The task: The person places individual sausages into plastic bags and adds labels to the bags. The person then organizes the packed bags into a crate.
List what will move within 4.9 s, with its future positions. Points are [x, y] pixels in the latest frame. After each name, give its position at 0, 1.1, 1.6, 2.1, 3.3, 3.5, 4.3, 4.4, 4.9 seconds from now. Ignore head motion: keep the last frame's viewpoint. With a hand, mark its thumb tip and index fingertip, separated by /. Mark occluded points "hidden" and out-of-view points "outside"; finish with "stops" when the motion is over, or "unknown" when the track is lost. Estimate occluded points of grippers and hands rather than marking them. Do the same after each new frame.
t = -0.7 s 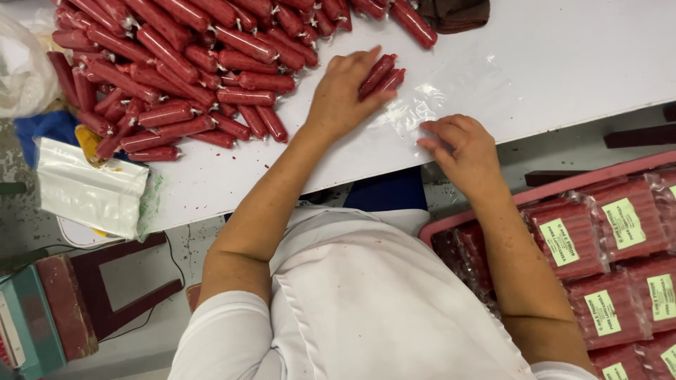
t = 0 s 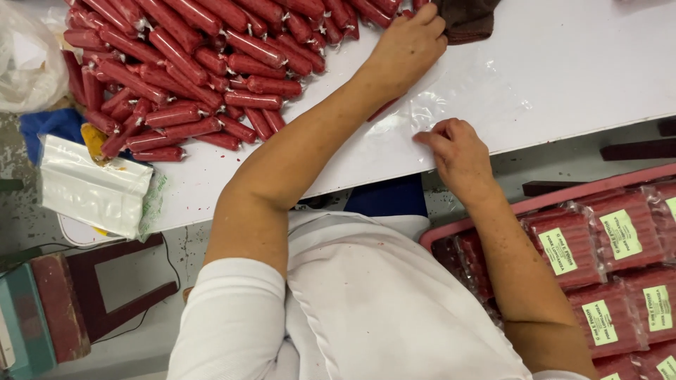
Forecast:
clear plastic bag: [449, 95] [464, 98] [481, 100] [454, 96] hidden hidden [410, 116] [403, 109] [391, 109]
red wrapped sausage: hidden [378, 80] [378, 80] [382, 51] hidden hidden [407, 97] [398, 90] [394, 83]
red wrapped sausage: [383, 108] [383, 108] [413, 96] hidden hidden hidden [407, 123] [397, 113] [399, 113]
red wrapped sausage: [420, 8] [397, 112] [419, 102] hidden hidden hidden [421, 131] [409, 124] [414, 121]
red wrapped sausage: [372, 12] hidden hidden hidden hidden hidden [420, 107] [410, 100] [411, 97]
right hand: [443, 148]/[421, 137] [437, 147]/[425, 130] [442, 144]/[434, 132] [443, 159]/[414, 124] [378, 167]/[367, 126] [380, 162]/[364, 123] [365, 175]/[334, 159] [378, 175]/[348, 167] [476, 150]/[457, 139]

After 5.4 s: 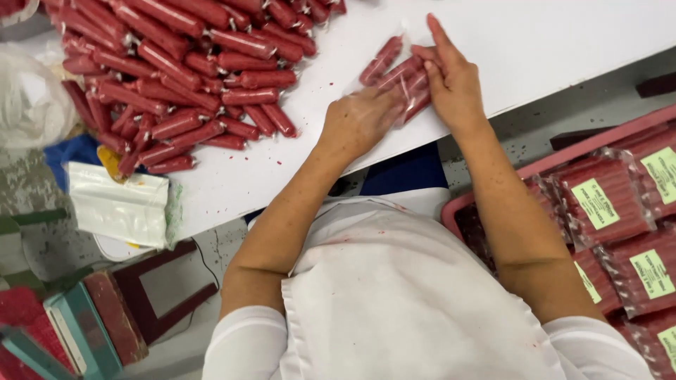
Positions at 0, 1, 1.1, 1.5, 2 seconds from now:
left hand: [400, 108]/[399, 93] [268, 96]/[263, 91] [263, 99]/[259, 92] [269, 95]/[267, 93] [249, 107]/[251, 99]
right hand: [428, 62]/[434, 18] [343, 229]/[323, 227] [346, 219]/[329, 215] [307, 243]/[307, 241] [262, 266]/[255, 264]

